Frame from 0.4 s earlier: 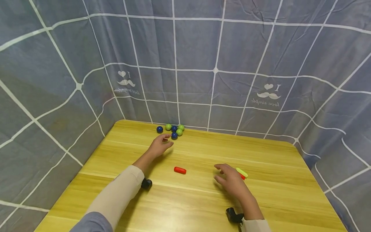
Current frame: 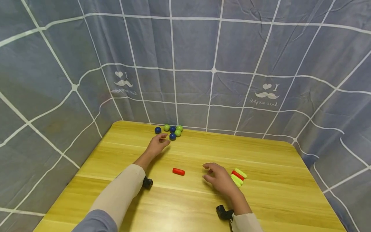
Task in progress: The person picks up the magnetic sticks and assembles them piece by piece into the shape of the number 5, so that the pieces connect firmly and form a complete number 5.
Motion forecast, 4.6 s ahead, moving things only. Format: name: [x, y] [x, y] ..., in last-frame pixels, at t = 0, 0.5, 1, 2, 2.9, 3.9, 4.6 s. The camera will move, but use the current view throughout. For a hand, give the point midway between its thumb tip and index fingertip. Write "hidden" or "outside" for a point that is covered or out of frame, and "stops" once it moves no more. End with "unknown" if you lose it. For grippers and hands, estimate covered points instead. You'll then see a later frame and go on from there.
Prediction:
blue magnetic ball: [173, 137] [173, 137] [173, 137] [173, 137] [172, 137] [174, 141] [180, 147]
left hand: [166, 138] [168, 138] [169, 151] [174, 169] [175, 171] stops
right hand: [201, 172] [194, 169] [190, 156] [177, 140] [169, 137] [169, 141] [176, 147]

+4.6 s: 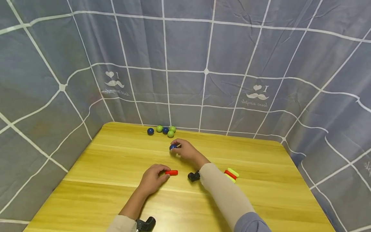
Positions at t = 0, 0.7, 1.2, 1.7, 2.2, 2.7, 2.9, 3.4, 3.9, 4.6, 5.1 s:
blue magnetic ball: [173, 148] [182, 159] [184, 174] [186, 175] stops
left hand: [168, 174] [167, 173] [167, 172] [169, 175] [171, 177] [171, 177] [171, 177] [168, 173] [165, 169] [160, 152] [152, 136]
right hand: [169, 148] [178, 159] [179, 173] [181, 175] stops

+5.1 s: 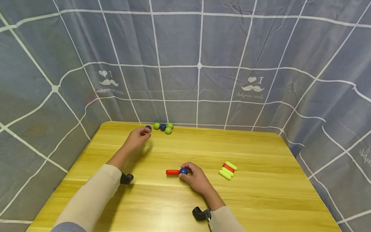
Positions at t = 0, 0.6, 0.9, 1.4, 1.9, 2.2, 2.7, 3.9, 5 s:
blue magnetic ball: [148, 128] [148, 129] [148, 129] [148, 129] [148, 129] [147, 132] [149, 137] [154, 166] [161, 172]
left hand: [148, 133] [147, 130] [147, 130] [147, 129] [148, 128] [147, 130] [148, 136] [155, 166] [162, 173]

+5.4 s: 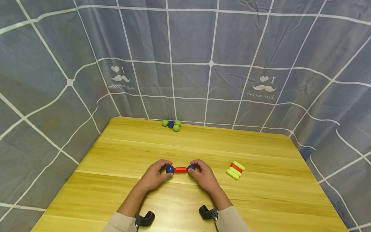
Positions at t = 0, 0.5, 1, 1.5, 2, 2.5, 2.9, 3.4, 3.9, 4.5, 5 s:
red magnetic stick: [181, 169] [182, 169] [189, 168] [194, 165] stops
blue magnetic ball: [191, 169] [192, 169] [200, 169] [204, 167] stops
blue magnetic ball: [170, 169] [171, 169] [179, 167] [184, 164] stops
yellow-green magnetic stick: [232, 175] [232, 175] [232, 175] [232, 175] [231, 174] [229, 173] [227, 173] [225, 173] [221, 176] [204, 175] [192, 172]
left hand: [170, 170] [172, 169] [179, 167] [182, 164] stops
right hand: [187, 167] [189, 169] [196, 169] [201, 166] [211, 165] [226, 172] [226, 172] [223, 176] [219, 176] [204, 175] [190, 171]

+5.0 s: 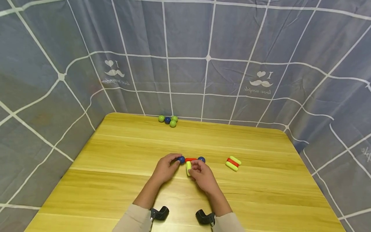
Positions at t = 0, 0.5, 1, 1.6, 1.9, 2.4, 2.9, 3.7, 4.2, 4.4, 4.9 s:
yellow-green magnetic stick: [189, 168] [184, 168] [183, 168] [183, 169] stops
right hand: [187, 167] [182, 166] [182, 166] [181, 167] [181, 168] [181, 168] [181, 168] [181, 167] [183, 155] [185, 148] [183, 139]

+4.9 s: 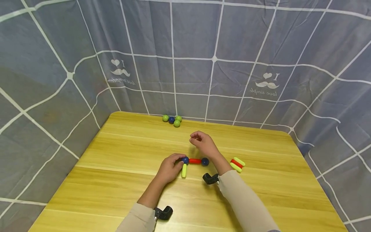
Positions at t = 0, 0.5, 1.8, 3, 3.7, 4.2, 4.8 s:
right hand: [188, 139] [183, 136] [197, 147] [197, 163] stops

